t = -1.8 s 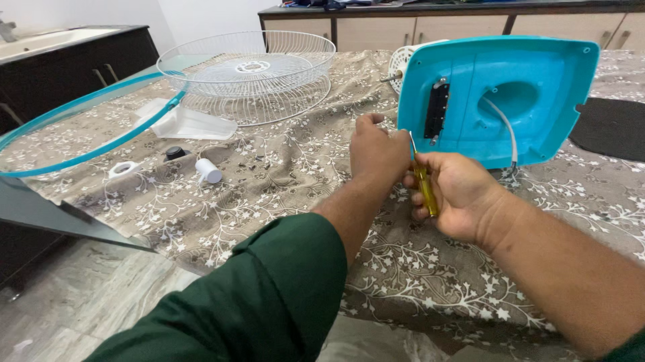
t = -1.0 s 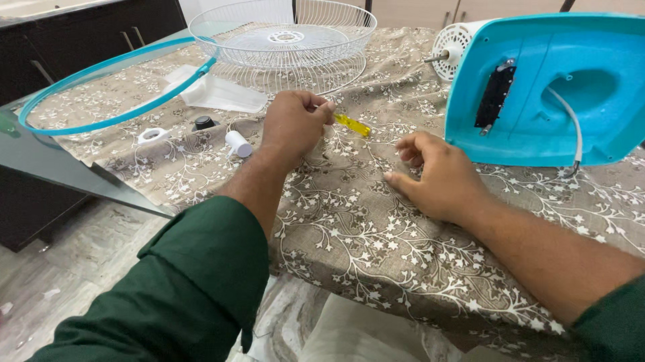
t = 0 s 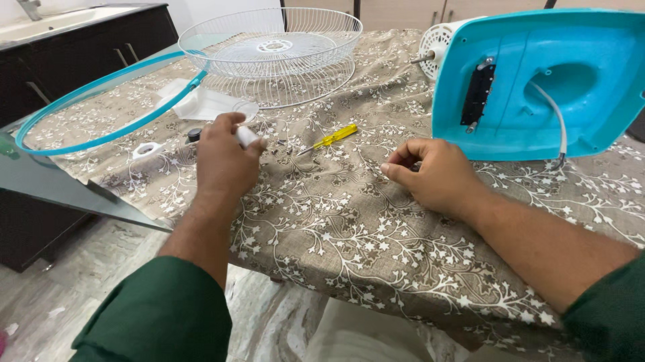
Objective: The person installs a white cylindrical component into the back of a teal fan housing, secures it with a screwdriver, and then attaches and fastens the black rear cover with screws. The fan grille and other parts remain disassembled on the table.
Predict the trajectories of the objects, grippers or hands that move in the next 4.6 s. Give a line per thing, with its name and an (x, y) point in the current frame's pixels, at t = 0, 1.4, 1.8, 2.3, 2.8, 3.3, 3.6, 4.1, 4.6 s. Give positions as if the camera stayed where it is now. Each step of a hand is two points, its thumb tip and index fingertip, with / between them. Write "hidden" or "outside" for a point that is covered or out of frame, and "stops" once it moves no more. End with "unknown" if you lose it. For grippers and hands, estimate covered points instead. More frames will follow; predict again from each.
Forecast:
white cylindrical capacitor: (247, 137) (399, 173) (399, 180) (414, 157) (466, 159) (497, 152) (503, 157) (476, 161) (410, 188)
left hand: (264, 141)/(242, 120) (387, 185)/(374, 144) (392, 187)/(385, 146) (398, 165)/(391, 138) (443, 170)/(440, 154) (469, 148)/(469, 140) (479, 160)/(468, 144) (316, 126)/(300, 118) (254, 173)/(224, 153)
right hand: (386, 170)/(395, 169) (400, 195)/(411, 167) (403, 207)/(409, 178) (409, 176)/(421, 155) (476, 184)/(467, 158) (485, 177)/(497, 160) (488, 175)/(499, 167) (454, 175)/(471, 165) (398, 202)/(393, 174)

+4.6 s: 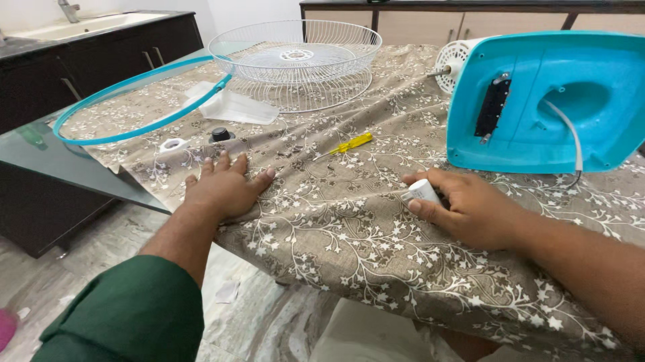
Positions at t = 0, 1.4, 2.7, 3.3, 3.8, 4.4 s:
white cylindrical capacitor: (424, 193) (427, 182) (552, 131) (538, 142) stops
left hand: (271, 173)/(243, 153) (229, 133)/(225, 130) (520, 127)/(535, 139) (509, 127)/(503, 119) (512, 136)/(509, 127) (519, 138)/(506, 123)
right hand: (411, 206)/(406, 180) (417, 185)/(423, 192) (543, 133)/(558, 119) (529, 138)/(535, 135) (530, 138)/(534, 129) (532, 140)/(533, 127)

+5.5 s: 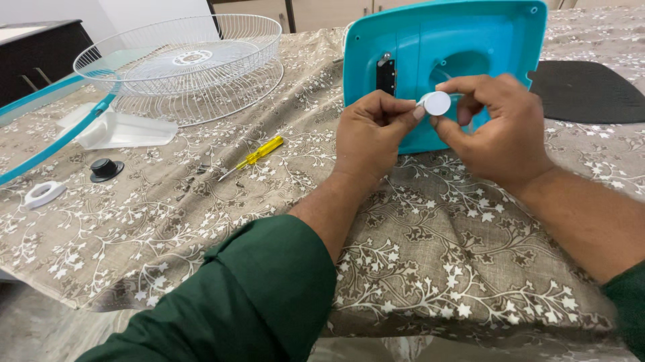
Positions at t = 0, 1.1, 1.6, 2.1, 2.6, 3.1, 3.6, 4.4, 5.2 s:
white cylindrical capacitor: (436, 104) (451, 104) (455, 106) (453, 112) (464, 69) (458, 80) (461, 81) (471, 60) (469, 56)
left hand: (421, 111)/(414, 112) (429, 123)/(430, 96) (434, 114)/(439, 109) (435, 112)/(442, 110) (418, 119)/(414, 121) (421, 104)/(417, 110) (437, 94)/(429, 101) (448, 68)/(437, 76) (450, 64)/(440, 72)
right hand: (437, 116)/(444, 92) (454, 106)/(445, 96) (463, 103)/(447, 100) (462, 105)/(444, 106) (461, 70)/(462, 51) (458, 84)/(468, 67) (459, 86)/(471, 67) (468, 66)/(482, 45) (469, 64)/(480, 33)

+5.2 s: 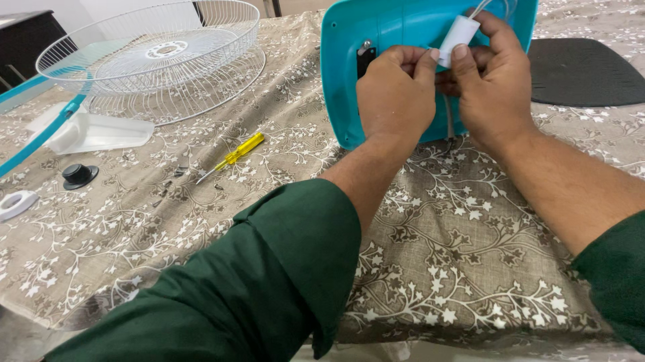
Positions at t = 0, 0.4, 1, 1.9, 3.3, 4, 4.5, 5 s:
yellow-handled screwdriver: (234, 157) (234, 157) (234, 157) (234, 157) (256, 145) (354, 153) (456, 192) (456, 192)
white cylindrical capacitor: (457, 41) (456, 41) (452, 33) (450, 63) (430, 73) (430, 72) (423, 75) (434, 73)
left hand: (436, 52)/(425, 59) (435, 52)/(422, 61) (435, 52)/(428, 43) (437, 51)/(429, 46) (255, 126)/(245, 127) (340, 162)/(334, 156) (460, 136)/(435, 117) (454, 122)/(438, 63)
right hand: (457, 50)/(467, 15) (454, 48)/(463, 13) (450, 58)/(468, 37) (445, 71)/(475, 49) (436, 91)/(441, 68) (449, 85)/(442, 62) (458, 81)/(440, 62) (459, 68)/(447, 56)

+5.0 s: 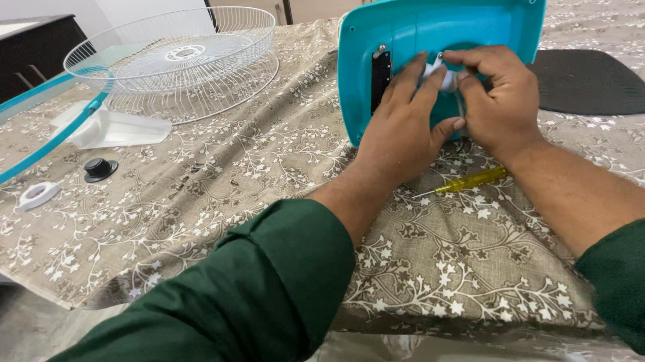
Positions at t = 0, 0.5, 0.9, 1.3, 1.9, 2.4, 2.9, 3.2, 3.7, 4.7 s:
yellow-handled screwdriver: (462, 184) (462, 184) (462, 184) (477, 152) (477, 93) (476, 93) (478, 93) (476, 85) (470, 88) (463, 84)
left hand: (460, 123)/(445, 68) (458, 120)/(439, 57) (428, 120)/(441, 56) (423, 123)/(442, 55) (423, 124)/(440, 58) (422, 121)/(439, 56) (421, 123)/(440, 57) (420, 118)/(438, 57) (369, 79)/(306, 47) (351, 121)/(352, 94)
right hand: (464, 73)/(453, 63) (469, 70)/(460, 53) (487, 129)/(472, 117) (487, 160)/(481, 161) (481, 78)/(477, 98) (482, 77)/(476, 98) (468, 80)/(482, 92) (479, 67)/(466, 86) (475, 74)/(451, 88) (472, 65)/(442, 81)

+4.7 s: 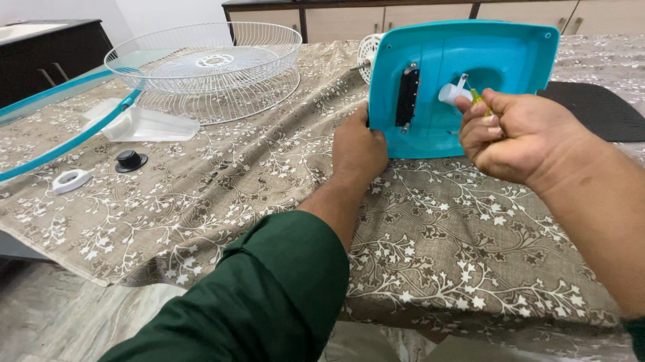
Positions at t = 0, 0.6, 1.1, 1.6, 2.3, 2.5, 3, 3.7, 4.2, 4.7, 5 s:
right hand: (485, 89)/(458, 101) (497, 85)/(471, 104) (488, 94)/(458, 106) (494, 83)/(459, 108) (484, 90)/(463, 107) (477, 91)/(457, 96) (485, 92)/(465, 107) (478, 93)/(464, 97) (491, 91)/(468, 103) (491, 81)/(477, 108) (473, 86)/(466, 100)

